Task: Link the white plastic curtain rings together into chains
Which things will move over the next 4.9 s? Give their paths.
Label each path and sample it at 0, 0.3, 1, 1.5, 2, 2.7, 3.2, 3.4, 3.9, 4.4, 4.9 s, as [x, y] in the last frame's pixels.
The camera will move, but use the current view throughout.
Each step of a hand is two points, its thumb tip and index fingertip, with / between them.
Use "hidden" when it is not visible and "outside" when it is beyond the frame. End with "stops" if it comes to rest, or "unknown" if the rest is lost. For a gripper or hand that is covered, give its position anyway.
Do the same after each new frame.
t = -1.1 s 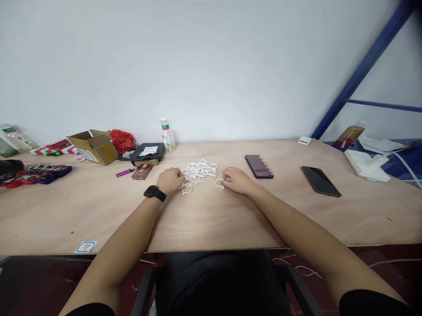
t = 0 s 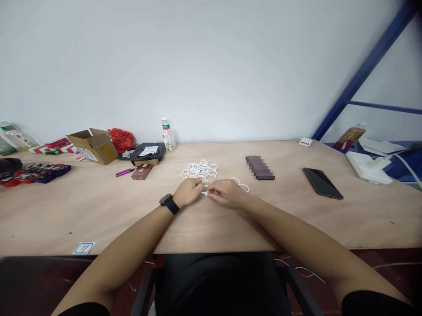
white plastic curtain ring: [206, 190] [206, 192] [208, 190] [208, 190] [208, 190] [226, 185] [230, 192] [230, 193] hidden hidden hidden
white plastic curtain ring: hidden hidden hidden hidden hidden hidden hidden [212, 174] [208, 179] [208, 182] [205, 185]
left hand: [201, 184]/[198, 191] [201, 186]/[198, 193] [203, 186]/[200, 193] [206, 186]/[203, 194] [208, 188]/[206, 195] [197, 182]/[194, 183] [198, 181]/[197, 182] [203, 179]/[203, 179] [205, 183]/[207, 175] [205, 179]/[206, 179] [200, 182]/[202, 184]
right hand: [209, 194]/[207, 193] [211, 197]/[210, 196] [216, 196]/[214, 196] [218, 195]/[214, 196] [217, 193]/[213, 196] [228, 180]/[225, 176] [222, 182]/[222, 183] [218, 181]/[214, 175] [214, 183]/[210, 182] [213, 186]/[212, 188] [212, 189]/[208, 193]

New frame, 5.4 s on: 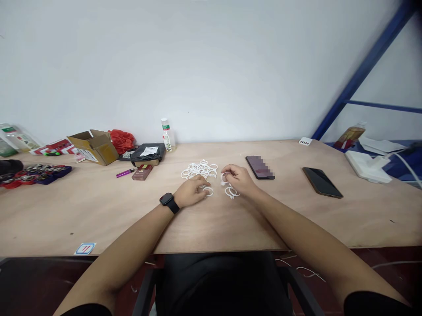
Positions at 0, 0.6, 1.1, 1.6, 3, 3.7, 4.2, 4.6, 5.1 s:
white plastic curtain ring: [208, 191] [209, 182] [208, 185] [207, 186] [218, 194] [218, 194] [218, 194] [218, 194] hidden
white plastic curtain ring: hidden hidden hidden hidden [211, 183] [216, 192] [214, 198] stops
left hand: [207, 192]/[211, 186] [207, 185]/[208, 187] [204, 188]/[210, 185] [202, 189]/[207, 191] [207, 181]/[210, 185] [203, 185]/[204, 182] [205, 182]/[208, 183] [210, 185]/[212, 179] [204, 183]/[207, 182]
right hand: [227, 175]/[221, 173] [219, 182]/[212, 177] [212, 185]/[209, 186] [211, 190]/[210, 192] [217, 183]/[212, 184] [221, 189]/[212, 188] [216, 180]/[212, 173] [214, 180]/[211, 177] [211, 186]/[209, 185]

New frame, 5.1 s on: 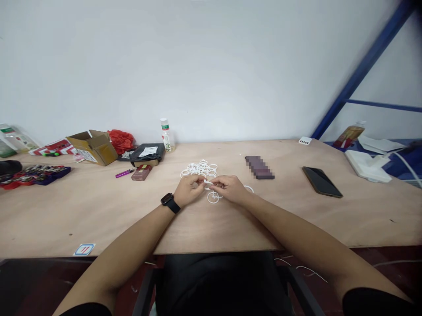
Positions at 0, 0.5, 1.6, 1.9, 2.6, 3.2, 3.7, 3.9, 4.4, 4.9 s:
white plastic curtain ring: [208, 183] [205, 185] [210, 193] [206, 197] stops
white plastic curtain ring: hidden hidden [216, 179] [211, 177] [207, 179] [216, 180] [220, 177] stops
left hand: [204, 183]/[207, 182] [201, 185]/[204, 187] [213, 195]/[214, 192] [205, 184]/[208, 178] [207, 183]/[206, 181] [202, 181]/[205, 177] [193, 180]/[199, 176] [195, 182]/[200, 179] stops
right hand: [210, 187]/[209, 185] [208, 189]/[206, 188] [219, 181]/[212, 176] [215, 180]/[210, 175] [212, 183]/[207, 177] [220, 179]/[214, 177] [222, 175]/[215, 173] [223, 179]/[214, 175] stops

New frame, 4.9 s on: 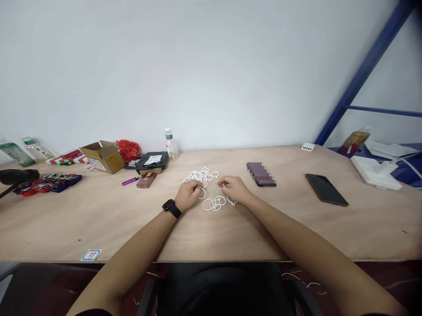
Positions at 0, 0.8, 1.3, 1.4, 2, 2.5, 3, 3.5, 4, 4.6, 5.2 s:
white plastic curtain ring: hidden hidden hidden hidden [219, 175] [216, 179] [217, 178] [217, 178] [212, 189] [212, 190] [220, 189]
left hand: [198, 188]/[203, 189] [197, 187]/[202, 190] [204, 191]/[207, 187] [206, 192]/[208, 189] [202, 196]/[209, 194] [210, 194]/[214, 194] [214, 200]/[213, 201] [214, 201]/[215, 201] [212, 189]/[209, 191] [212, 189]/[210, 193] [191, 181]/[193, 179]
right hand: [224, 186]/[217, 185] [224, 177]/[215, 173] [219, 179]/[214, 177] [218, 182]/[215, 179] [222, 179]/[219, 179] [219, 182]/[218, 183] [219, 182]/[220, 183] [215, 181]/[217, 179] [212, 189]/[210, 191] [214, 191]/[209, 192] [223, 186]/[217, 185]

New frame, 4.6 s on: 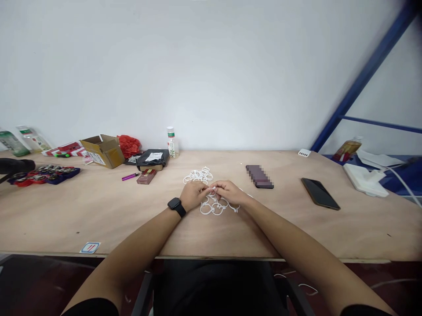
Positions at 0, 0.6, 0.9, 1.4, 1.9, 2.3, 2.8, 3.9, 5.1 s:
white plastic curtain ring: [212, 190] [220, 188] [218, 188] [223, 192] [223, 200] [223, 200] [223, 200] hidden hidden
white plastic curtain ring: hidden hidden hidden [194, 179] [203, 182] [203, 183] [203, 190] [210, 185] [223, 187]
left hand: [212, 189]/[209, 193] [191, 179]/[193, 178] [191, 184]/[190, 183] [197, 178]/[197, 179] [203, 182]/[203, 180] [199, 184]/[203, 181] [199, 189]/[205, 191] [208, 184]/[208, 183] [198, 188]/[204, 190]
right hand: [214, 190]/[209, 191] [223, 186]/[216, 185] [223, 185]/[212, 181] [224, 186]/[216, 188] [220, 182]/[217, 184] [218, 182]/[214, 182] [214, 180]/[206, 176] [212, 187]/[210, 184] [227, 183]/[223, 187]

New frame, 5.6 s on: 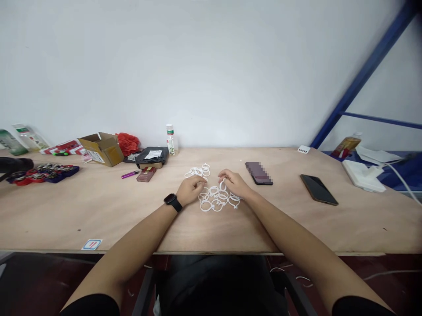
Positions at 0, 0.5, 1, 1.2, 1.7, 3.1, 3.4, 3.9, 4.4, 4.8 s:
white plastic curtain ring: hidden hidden hidden hidden hidden hidden hidden [205, 169] [227, 174] [230, 172]
left hand: [201, 185]/[207, 183] [199, 183]/[196, 184] [193, 183]/[197, 173] [195, 181]/[198, 172] [198, 176]/[200, 176] [195, 184]/[203, 180] [198, 183]/[204, 183] [196, 180]/[194, 181] [197, 174]/[196, 175] [193, 175]/[196, 171]
right hand: [226, 180]/[218, 177] [207, 186]/[201, 182] [216, 183]/[213, 181] [220, 185]/[216, 184] [223, 179]/[218, 178] [225, 178]/[220, 178] [220, 177]/[217, 177] [204, 176]/[201, 170] [228, 170]/[225, 167] [232, 169]/[231, 167]

